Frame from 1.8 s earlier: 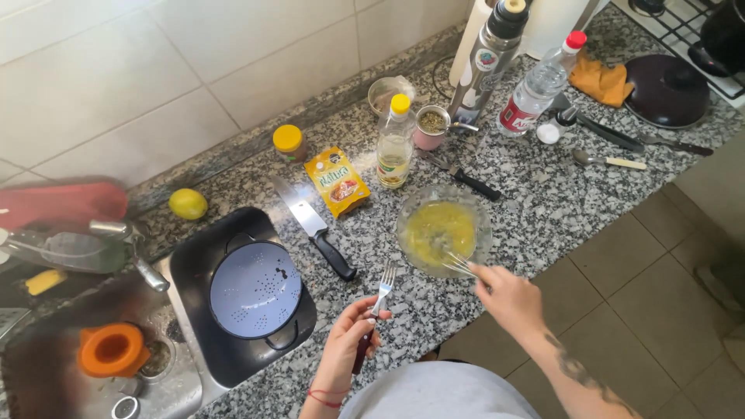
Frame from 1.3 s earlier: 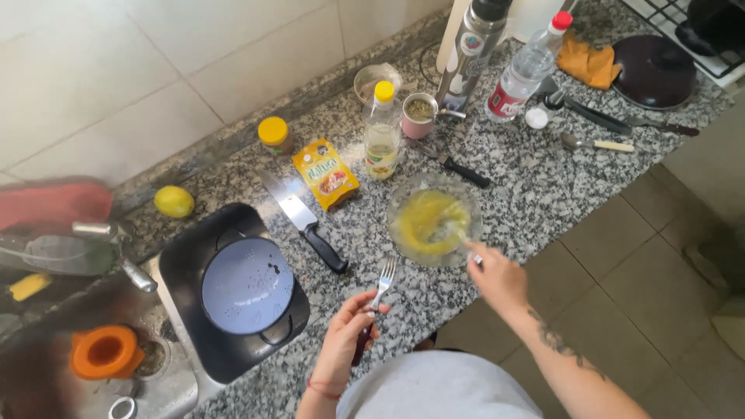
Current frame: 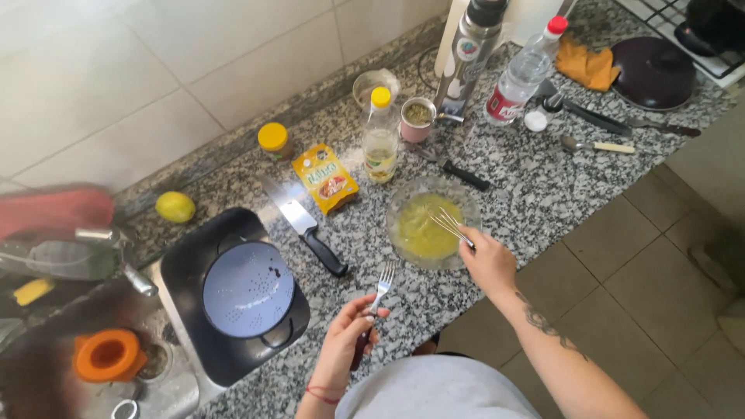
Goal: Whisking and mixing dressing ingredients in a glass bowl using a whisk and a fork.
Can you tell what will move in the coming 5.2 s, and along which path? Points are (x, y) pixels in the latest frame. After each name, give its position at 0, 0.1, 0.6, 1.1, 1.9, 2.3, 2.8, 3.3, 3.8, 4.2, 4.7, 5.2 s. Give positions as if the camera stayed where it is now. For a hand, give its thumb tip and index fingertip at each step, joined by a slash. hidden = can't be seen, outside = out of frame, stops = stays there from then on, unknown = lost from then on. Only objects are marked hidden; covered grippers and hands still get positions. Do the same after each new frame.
small metal whisk: (455, 230) (436, 241) (432, 232) (441, 225) (437, 248) (446, 226) (457, 247) (460, 231) (463, 229) (444, 248) (459, 232) (456, 236)
right hand: (466, 241)/(459, 230) (446, 255)/(439, 242) (441, 240)/(431, 229) (449, 234)/(439, 221) (449, 259)/(441, 249) (457, 235)/(450, 238) (473, 265)/(461, 258) (471, 243)/(466, 232) (472, 241)/(467, 228) (458, 259)/(448, 249) (470, 242)/(466, 229) (463, 245)/(458, 233)

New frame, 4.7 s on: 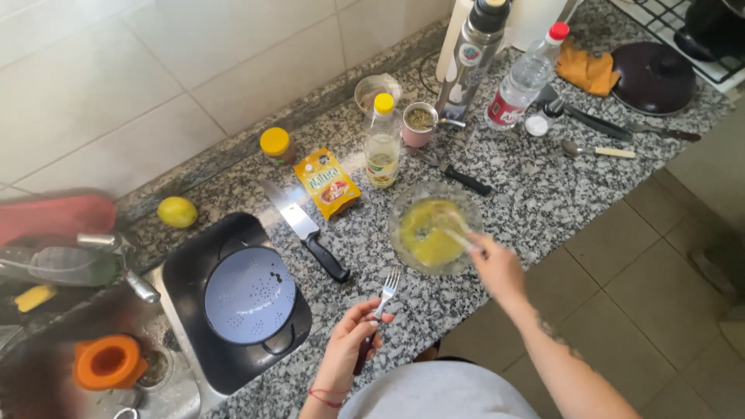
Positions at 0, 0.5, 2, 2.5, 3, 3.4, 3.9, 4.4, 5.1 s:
small metal whisk: (461, 239) (457, 242) (461, 241) (452, 250) (450, 250) (452, 248) (451, 247) (455, 252) (454, 228)
right hand: (471, 249)/(467, 235) (465, 251)/(460, 239) (470, 252)/(466, 242) (464, 261)/(460, 253) (463, 261)/(460, 255) (466, 258)/(463, 252) (467, 252)/(463, 249) (473, 259)/(469, 255) (468, 233)/(464, 229)

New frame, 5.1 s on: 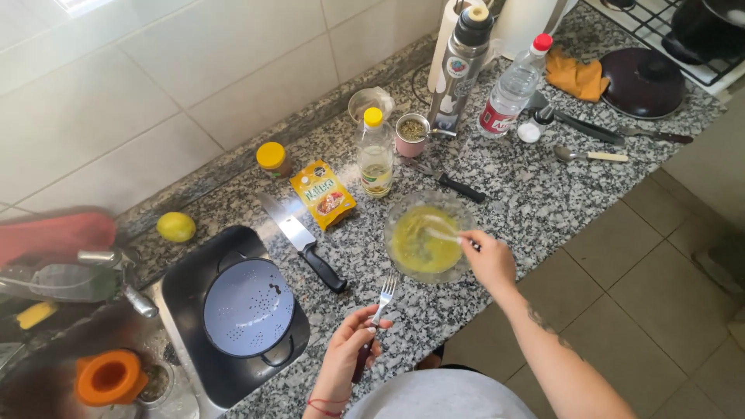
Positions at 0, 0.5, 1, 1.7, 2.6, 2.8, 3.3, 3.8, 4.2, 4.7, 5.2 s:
small metal whisk: (449, 236) (469, 233) (444, 234) (443, 258) (449, 262) (462, 258) (445, 258) (435, 247) (435, 243) (478, 234) (443, 222)
right hand: (463, 241)/(460, 237) (481, 237)/(475, 237) (450, 239)/(447, 234) (459, 268)/(454, 262) (460, 269)/(455, 262) (464, 264)/(464, 257) (450, 266)/(443, 256) (445, 255)/(442, 246) (447, 250)/(442, 243) (490, 233)/(482, 236) (453, 226)/(453, 231)

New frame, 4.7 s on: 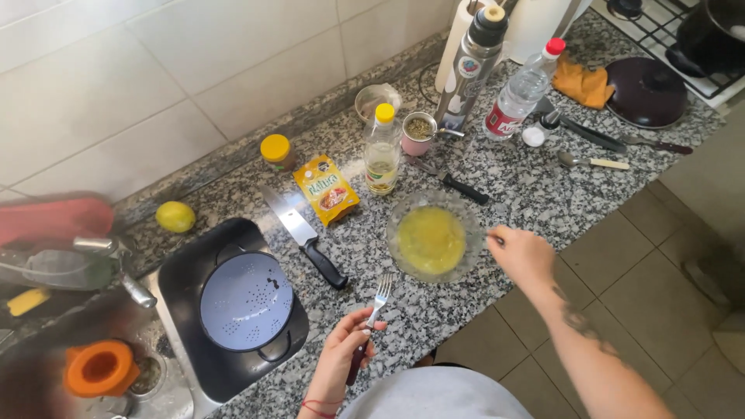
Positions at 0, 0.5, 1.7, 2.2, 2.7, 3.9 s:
small metal whisk: (482, 235) (448, 222) (480, 234) (450, 230) (442, 251) (432, 240)
fork with dark red handle: (369, 325) (366, 321) (369, 266) (369, 240) (380, 261) (375, 266)
left hand: (367, 331)/(374, 311) (366, 326)/(373, 306) (385, 278)/(382, 272) (390, 251)/(380, 254) (403, 262)/(388, 267) (398, 278)/(385, 273)
right hand: (494, 235)/(486, 238) (458, 226)/(457, 231) (481, 237)/(488, 241) (455, 245)/(458, 244) (449, 261)/(449, 263) (438, 245)/(436, 245)

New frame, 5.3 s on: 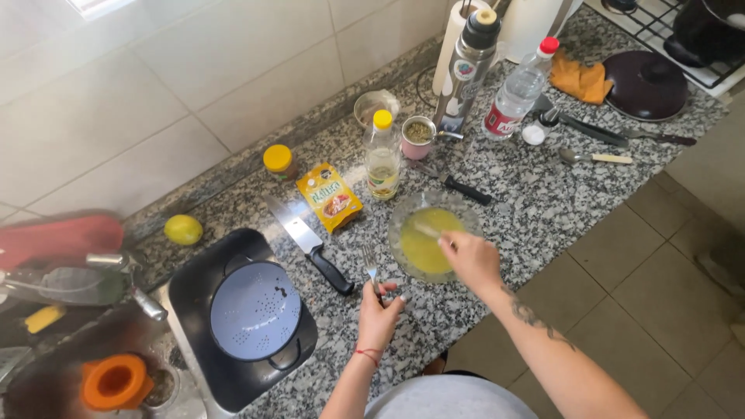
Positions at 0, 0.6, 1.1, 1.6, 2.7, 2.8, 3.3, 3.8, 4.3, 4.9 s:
small metal whisk: (433, 233) (438, 235) (450, 228) (456, 248) (478, 242) (456, 257) (443, 251) (437, 252) (441, 251) (477, 223)
right hand: (441, 241)/(441, 239) (445, 241)/(450, 257) (457, 233)/(456, 232) (463, 257)/(461, 248) (487, 254)/(485, 247) (462, 271)/(458, 260) (453, 258)/(450, 253) (443, 258)/(442, 253) (452, 253)/(451, 255) (487, 223)/(482, 228)

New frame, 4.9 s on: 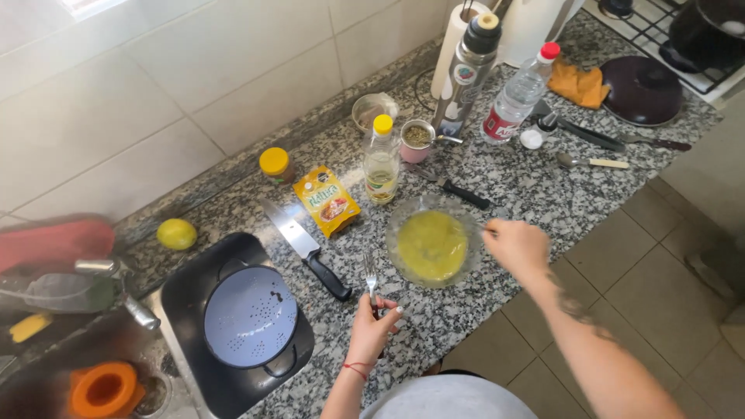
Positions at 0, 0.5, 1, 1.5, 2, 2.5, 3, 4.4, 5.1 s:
small metal whisk: (477, 227) (469, 258) (471, 255) (470, 249) (456, 257) (441, 262) (442, 263) (451, 268) (454, 264)
fork with dark red handle: (372, 294) (377, 297) (380, 300) (379, 300) (383, 300) (383, 296) (382, 297) (382, 300) (391, 306)
left hand: (399, 309)/(381, 309) (402, 309)/(389, 307) (404, 310)/(389, 308) (404, 311)/(390, 310) (408, 311)/(393, 309) (408, 311)/(395, 309) (408, 311)/(396, 308) (408, 315)/(395, 311) (417, 319)/(401, 317)
right hand: (488, 228)/(483, 232) (478, 269)/(474, 261) (478, 261)/(475, 254) (477, 261)/(477, 251) (463, 268)/(463, 255) (451, 274)/(447, 262) (454, 276)/(450, 266) (464, 278)/(459, 268) (465, 276)/(462, 265)

